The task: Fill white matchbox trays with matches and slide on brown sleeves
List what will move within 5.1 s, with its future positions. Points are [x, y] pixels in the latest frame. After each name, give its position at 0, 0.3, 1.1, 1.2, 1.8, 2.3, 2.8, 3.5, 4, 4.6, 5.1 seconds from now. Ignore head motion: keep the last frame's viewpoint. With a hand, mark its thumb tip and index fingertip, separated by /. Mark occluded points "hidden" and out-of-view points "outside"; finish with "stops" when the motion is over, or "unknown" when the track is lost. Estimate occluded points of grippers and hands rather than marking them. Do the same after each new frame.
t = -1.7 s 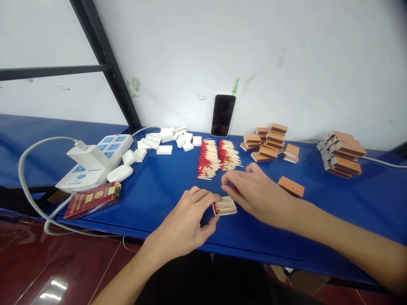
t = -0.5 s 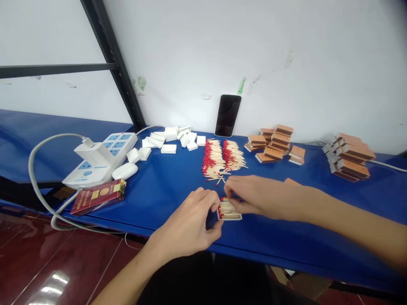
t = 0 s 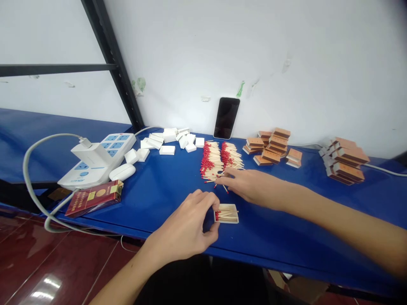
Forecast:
bunch of red-tipped matches: [221, 185] [217, 190] [225, 205] [225, 206] [224, 205] [224, 208] [224, 209] hidden hidden hidden hidden
bunch of red-tipped matches: hidden hidden hidden hidden hidden hidden hidden [218, 175] [221, 207] hidden hidden
left hand: [212, 222]/[217, 216] [212, 222]/[217, 216] [213, 221]/[225, 210] [213, 221]/[226, 210] [213, 221]/[217, 209] [216, 221]/[227, 207] [216, 220]/[223, 214] [216, 221]/[223, 204] [217, 221]/[224, 201] [217, 220]/[230, 219] [217, 221]/[222, 221]
right hand: [235, 184]/[218, 183] [226, 189]/[224, 191] [233, 209]/[234, 215] [233, 211]/[233, 216] [230, 205]/[226, 203] [231, 214]/[229, 219] [234, 212]/[228, 217] [225, 176]/[227, 179] [242, 218]/[245, 228] [241, 181]/[236, 184] [214, 184]/[217, 187]

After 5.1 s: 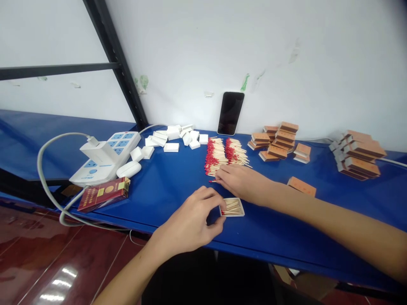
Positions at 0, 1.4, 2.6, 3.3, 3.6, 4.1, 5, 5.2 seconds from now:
bunch of red-tipped matches: hidden hidden hidden hidden hidden [224, 177] [238, 193] [231, 197]
left hand: [222, 216]/[227, 217] [222, 217]/[232, 216] [222, 217]/[229, 208] [223, 215]/[238, 209] [221, 216]/[243, 209] [223, 215]/[242, 201] [223, 215]/[231, 188] [223, 215]/[231, 188]
right hand: [219, 181]/[222, 183] [220, 179]/[224, 182] [234, 196]/[240, 201] [261, 199]/[268, 207] [243, 170]/[241, 173] [228, 177]/[229, 179] [243, 196]/[251, 201] [240, 201]/[246, 207]

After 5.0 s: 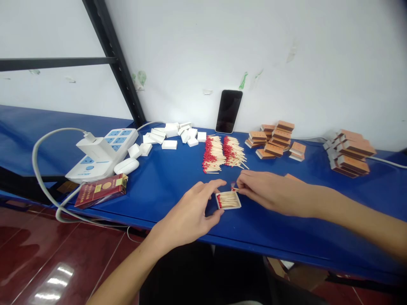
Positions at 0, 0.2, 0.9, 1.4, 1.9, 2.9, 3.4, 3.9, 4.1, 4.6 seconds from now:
bunch of red-tipped matches: hidden hidden hidden hidden hidden [208, 172] [220, 184] [238, 186] [227, 200] hidden
left hand: [220, 211]/[228, 184] [221, 211]/[228, 185] [221, 210]/[225, 204] [222, 210]/[232, 199] [221, 210]/[225, 199] [223, 213]/[239, 202] [222, 214]/[231, 207] [221, 213]/[223, 199] [223, 213]/[229, 202] [225, 211]/[232, 207]
right hand: [240, 192]/[247, 197] [236, 196]/[243, 203] [232, 188]/[231, 193] [245, 195]/[237, 197] [233, 202]/[222, 197] [212, 171]/[212, 176] [224, 183]/[226, 186] [241, 194]/[248, 196] [233, 204]/[241, 208] [227, 176]/[228, 179]

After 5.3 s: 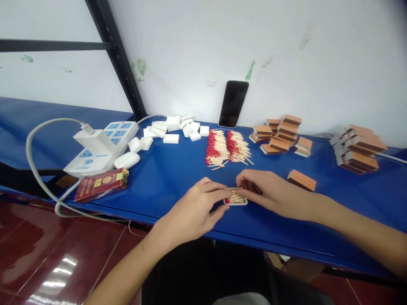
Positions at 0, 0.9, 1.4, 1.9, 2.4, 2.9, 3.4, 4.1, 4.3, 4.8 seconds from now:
brown matchbox sleeve: [301, 180] [311, 179] [270, 206] [270, 193] [259, 207] [371, 157] [370, 153] hidden hidden hidden
white matchbox tray: [171, 138] [171, 138] [171, 138] [171, 138] [171, 138] [171, 138] [172, 135] [183, 182] [209, 197] [226, 202]
brown matchbox sleeve: [303, 152] [303, 152] [303, 152] [303, 152] [303, 152] [303, 152] [303, 152] [310, 153] [318, 158] [326, 159]
left hand: [229, 205]/[242, 195] [232, 208]/[243, 196] [230, 207]/[242, 191] [229, 204]/[230, 194] [238, 223]/[234, 182] [221, 176]/[216, 160] [189, 145]/[183, 137] [191, 182]/[190, 180] [208, 209]/[219, 212] [218, 221]/[240, 216]
right hand: [240, 191]/[243, 194] [291, 181]/[285, 166] [257, 216]/[252, 192] [260, 207]/[248, 187] [246, 220]/[235, 199] [369, 159]/[369, 152] [368, 160]/[366, 151] [308, 140]/[301, 140] [319, 158]/[307, 151] [257, 166]/[252, 152]

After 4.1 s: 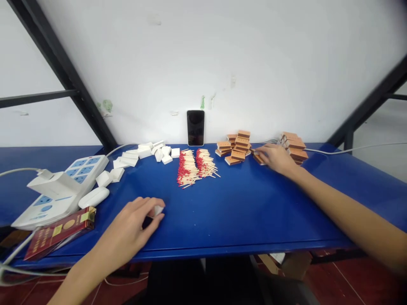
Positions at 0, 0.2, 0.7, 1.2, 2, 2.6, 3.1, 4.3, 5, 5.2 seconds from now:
white matchbox tray: [156, 211] [179, 220] [190, 222] [200, 229] [199, 230] [210, 233] [217, 244] [219, 244] [204, 236] [204, 236]
brown matchbox sleeve: [259, 153] [255, 157] hidden hidden hidden hidden [248, 183] stops
bunch of red-tipped matches: hidden hidden hidden hidden [217, 203] [217, 205] [215, 205] [214, 209] stops
left hand: [161, 210]/[162, 208] [177, 233]/[188, 233] [185, 242]/[202, 231] [192, 237]/[206, 218] [197, 243]/[199, 224] [207, 244]/[211, 223] [215, 258]/[217, 237] [217, 260]/[217, 235] [198, 248]/[204, 221] [200, 251]/[207, 217]
right hand: [257, 150]/[254, 150] [264, 164]/[256, 159] [219, 181]/[214, 169] [212, 179]/[211, 179] [230, 200]/[225, 198] [227, 203]/[224, 203] [220, 203]/[218, 204] [219, 206]/[219, 208] [217, 203]/[215, 204] [217, 203]/[215, 205]

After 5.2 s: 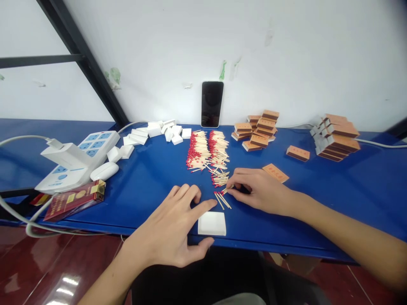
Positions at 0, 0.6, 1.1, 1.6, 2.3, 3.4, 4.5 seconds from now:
white matchbox tray: [212, 224] [212, 224] [209, 227] [208, 209] stops
bunch of red-tipped matches: [223, 198] [218, 198] [217, 198] [223, 195] [209, 211] [210, 214] hidden
bunch of red-tipped matches: hidden hidden hidden hidden [215, 179] [219, 183] [207, 210]
left hand: [206, 238]/[216, 204] [208, 237]/[213, 210] [206, 240]/[206, 224] [211, 221]/[206, 209] [212, 225]/[209, 207] [211, 224]/[212, 213] [211, 226]/[209, 213]
right hand: [229, 190]/[227, 193] [222, 199]/[227, 199] [219, 199]/[226, 201] [230, 198]/[233, 199] [218, 205]/[219, 205] [230, 184]/[233, 190] [216, 211]/[220, 213]

